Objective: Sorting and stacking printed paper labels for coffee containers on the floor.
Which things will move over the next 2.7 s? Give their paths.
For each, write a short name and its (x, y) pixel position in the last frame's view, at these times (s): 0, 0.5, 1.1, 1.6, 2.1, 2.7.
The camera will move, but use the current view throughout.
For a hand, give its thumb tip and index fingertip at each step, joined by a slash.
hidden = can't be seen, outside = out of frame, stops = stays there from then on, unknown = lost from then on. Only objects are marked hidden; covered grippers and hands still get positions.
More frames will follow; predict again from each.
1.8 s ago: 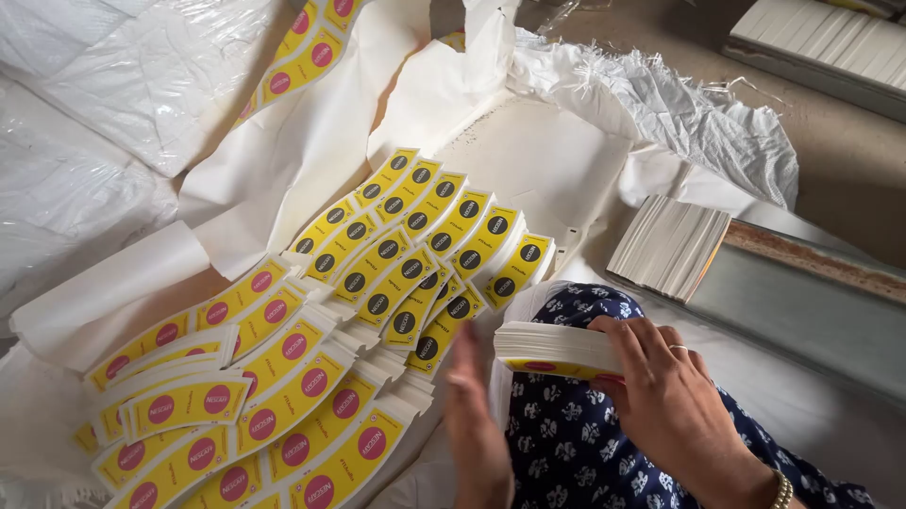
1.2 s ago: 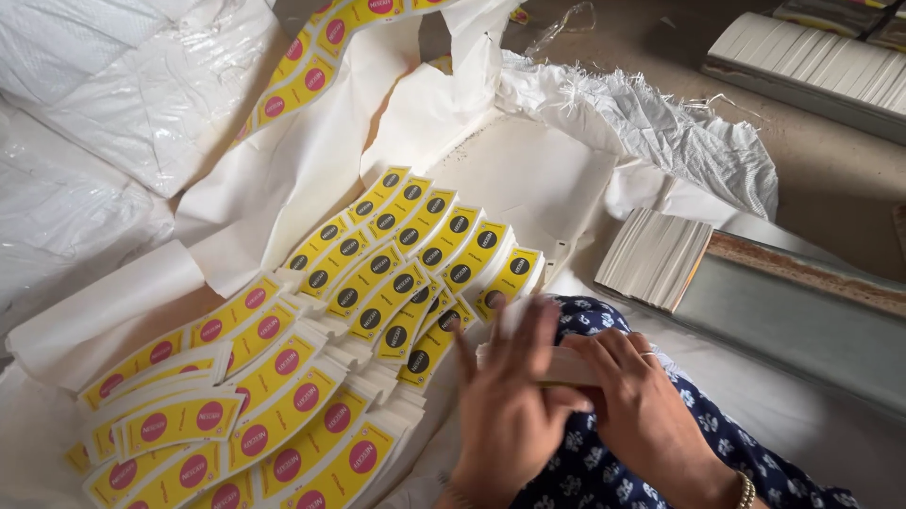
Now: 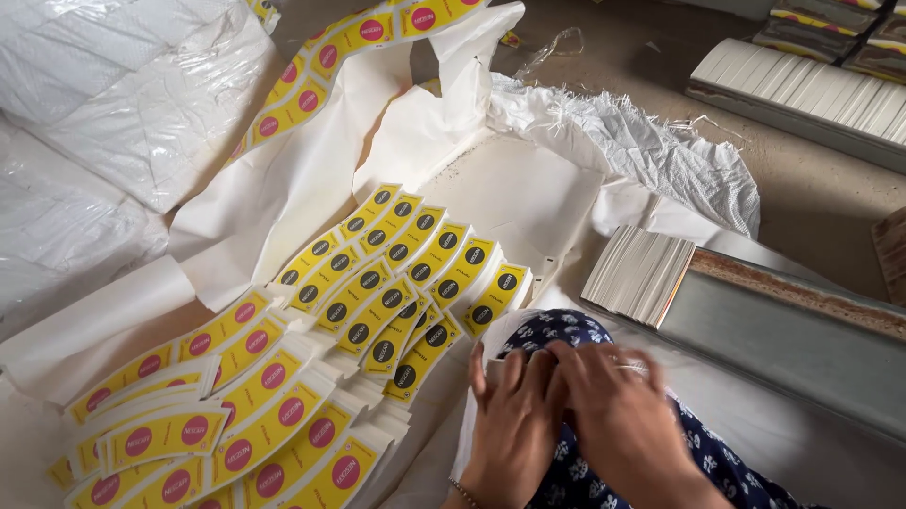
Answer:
stack of yellow labels with pink circles: (545, 370) (539, 373) (555, 377) (754, 322) (720, 290) (726, 298)
left hand: (552, 395)/(564, 363) (468, 387)/(470, 335) (539, 381)/(535, 347) (705, 241)/(701, 199) (716, 314)/(713, 264) (687, 334)/(731, 270)
right hand: (591, 399)/(557, 336) (569, 400)/(557, 334) (566, 410)/(566, 349) (762, 325)/(773, 322) (718, 296)/(738, 277) (735, 312)/(743, 276)

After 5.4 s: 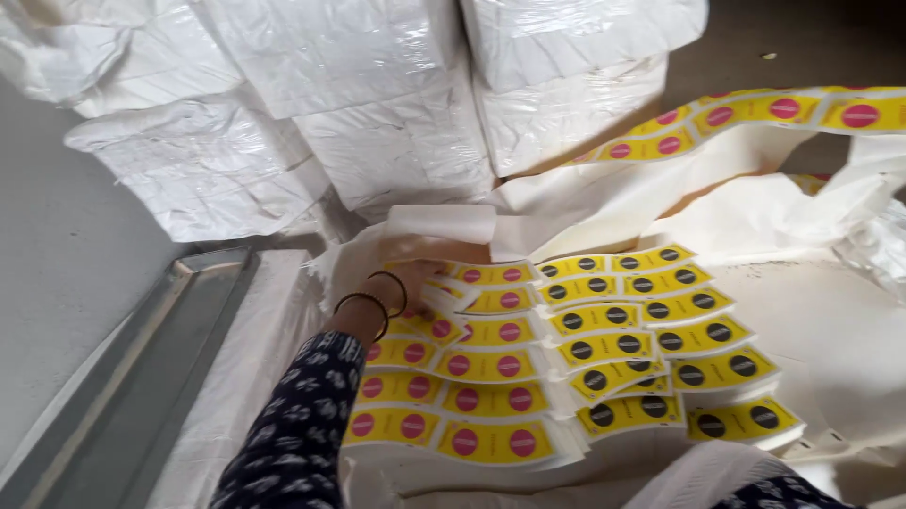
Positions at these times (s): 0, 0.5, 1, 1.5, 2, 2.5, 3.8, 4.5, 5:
small stack of yellow labels with pink circles: (425, 311) (425, 302) (622, 366) outside outside outside outside outside outside
left hand: (427, 323)/(446, 269) (419, 311)/(435, 273) (584, 341)/(619, 305) outside (628, 465)/(661, 451) outside/(741, 500) outside/(783, 488) outside outside

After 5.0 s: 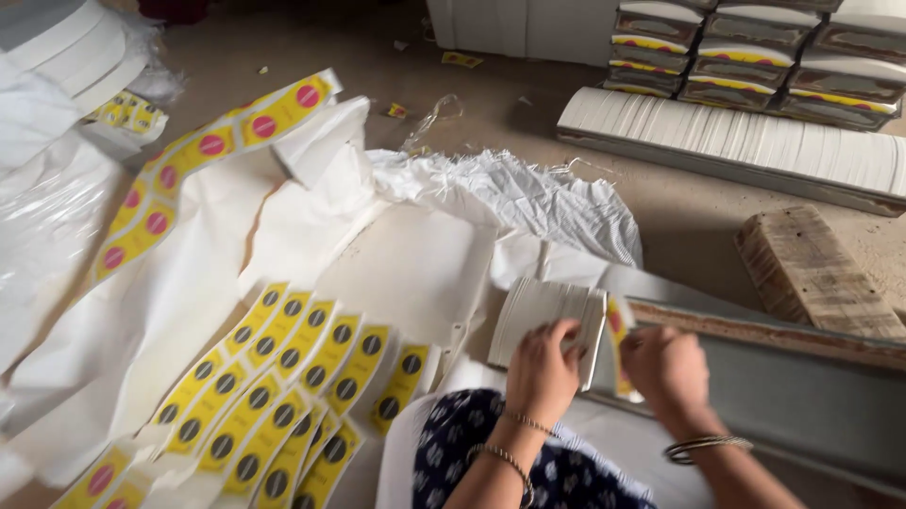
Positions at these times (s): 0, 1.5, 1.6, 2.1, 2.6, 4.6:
small stack of yellow labels with pink circles: (621, 346) (600, 342) (601, 342) (600, 337) (594, 343) hidden
left hand: (578, 348)/(575, 326) (599, 354)/(580, 295) (604, 352)/(582, 294) (600, 327)/(584, 281) (571, 405)/(598, 338) outside
right hand: (630, 340)/(630, 352) (597, 351)/(619, 315) (596, 352)/(612, 316) (593, 357)/(610, 309) (598, 349)/(609, 307) (549, 379)/(545, 343)

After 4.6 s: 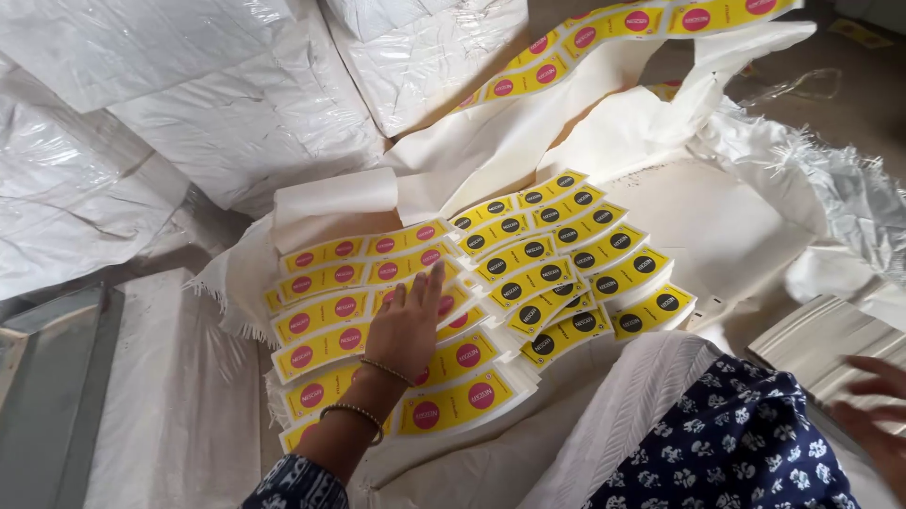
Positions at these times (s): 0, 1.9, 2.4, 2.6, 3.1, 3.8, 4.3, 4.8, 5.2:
thick bundle of yellow labels with pink circles: (425, 304) (721, 413) (774, 431) (783, 445) (792, 434) (782, 492) outside outside outside
strip bundle of yellow labels with pink circles: hidden (722, 414) (764, 418) (783, 420) (837, 424) (832, 470) (542, 317) (601, 348) (601, 348)
left hand: (429, 316)/(436, 264) (633, 426)/(622, 397) (724, 460)/(717, 420) (733, 465)/(721, 420) (726, 436)/(724, 416) (700, 459)/(685, 440) (472, 312)/(470, 324) outside/(707, 442) outside
right hand: (834, 404)/(848, 370) (736, 444)/(741, 437) unknown

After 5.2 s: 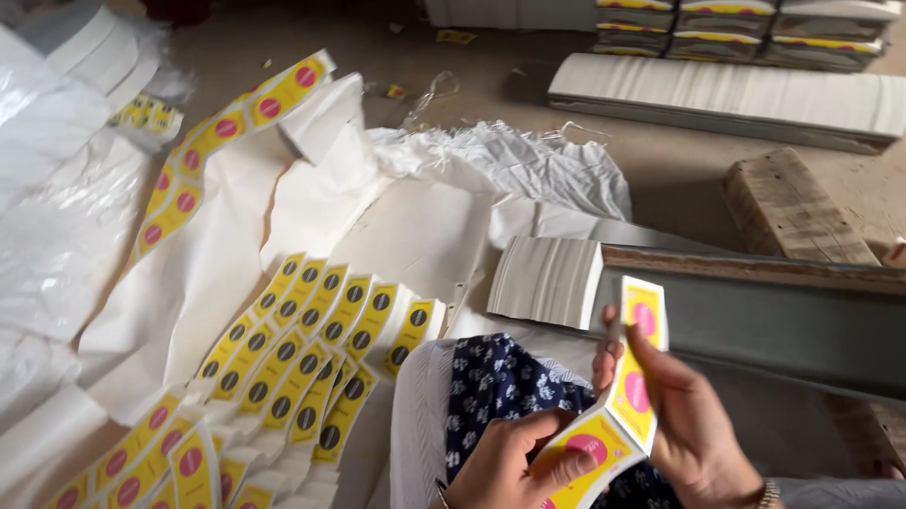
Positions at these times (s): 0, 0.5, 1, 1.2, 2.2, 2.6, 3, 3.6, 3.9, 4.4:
thick bundle of yellow labels with pink circles: (623, 417) (666, 346) (565, 472) (562, 468) (498, 442) (462, 466) (459, 474) stops
strip bundle of yellow labels with pink circles: (194, 474) (194, 474) (194, 474) (194, 474) outside outside (267, 485) (711, 468) outside (664, 399)
left hand: (590, 456)/(570, 440) (498, 424)/(509, 424) (558, 436)/(573, 441) (558, 444)/(568, 444) outside outside (318, 493)/(320, 444) (651, 507)/(657, 486) (603, 477)/(593, 460) outside
right hand: (641, 337)/(601, 319) (662, 327)/(637, 321) (559, 401)/(537, 401) (572, 375)/(526, 397) (496, 452)/(499, 397) (467, 474)/(464, 406) (542, 411)/(493, 382) (722, 378)/(699, 366) (846, 374)/(815, 340) (674, 398)/(631, 399)

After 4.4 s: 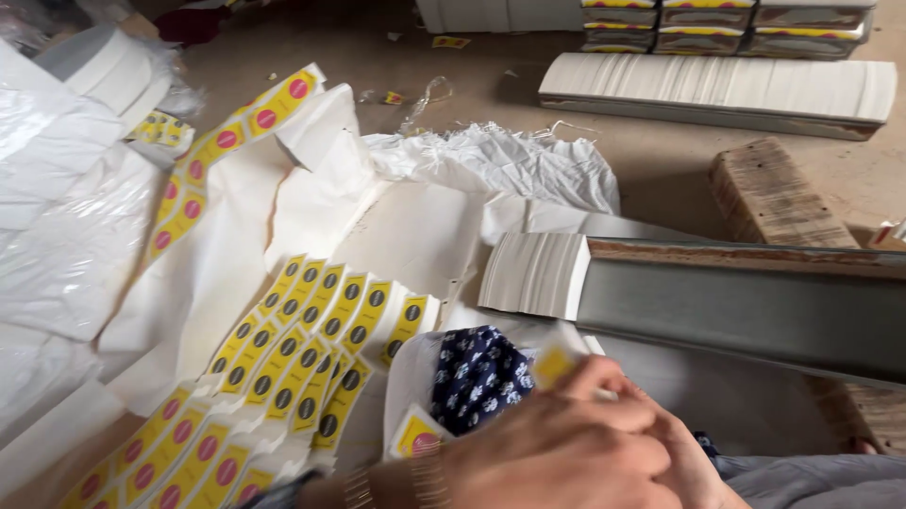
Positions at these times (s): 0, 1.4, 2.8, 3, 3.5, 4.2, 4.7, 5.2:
thick bundle of yellow labels with pink circles: (420, 438) (438, 493) (408, 405) (404, 411) (415, 413) (390, 404) (393, 400) (402, 394)
left hand: (633, 493)/(627, 500) (419, 471)/(428, 437) (366, 431)/(335, 373) (437, 438)/(382, 363) (393, 418)/(388, 363) (366, 417)/(334, 369) (321, 427)/(342, 380) (388, 411)/(373, 362)
right hand: (623, 382)/(585, 385) (460, 503)/(478, 453) (436, 436)/(436, 371) (457, 403)/(462, 360) (441, 425)/(449, 358) (421, 424)/(428, 369) (424, 428)/(424, 363) (436, 421)/(438, 356)

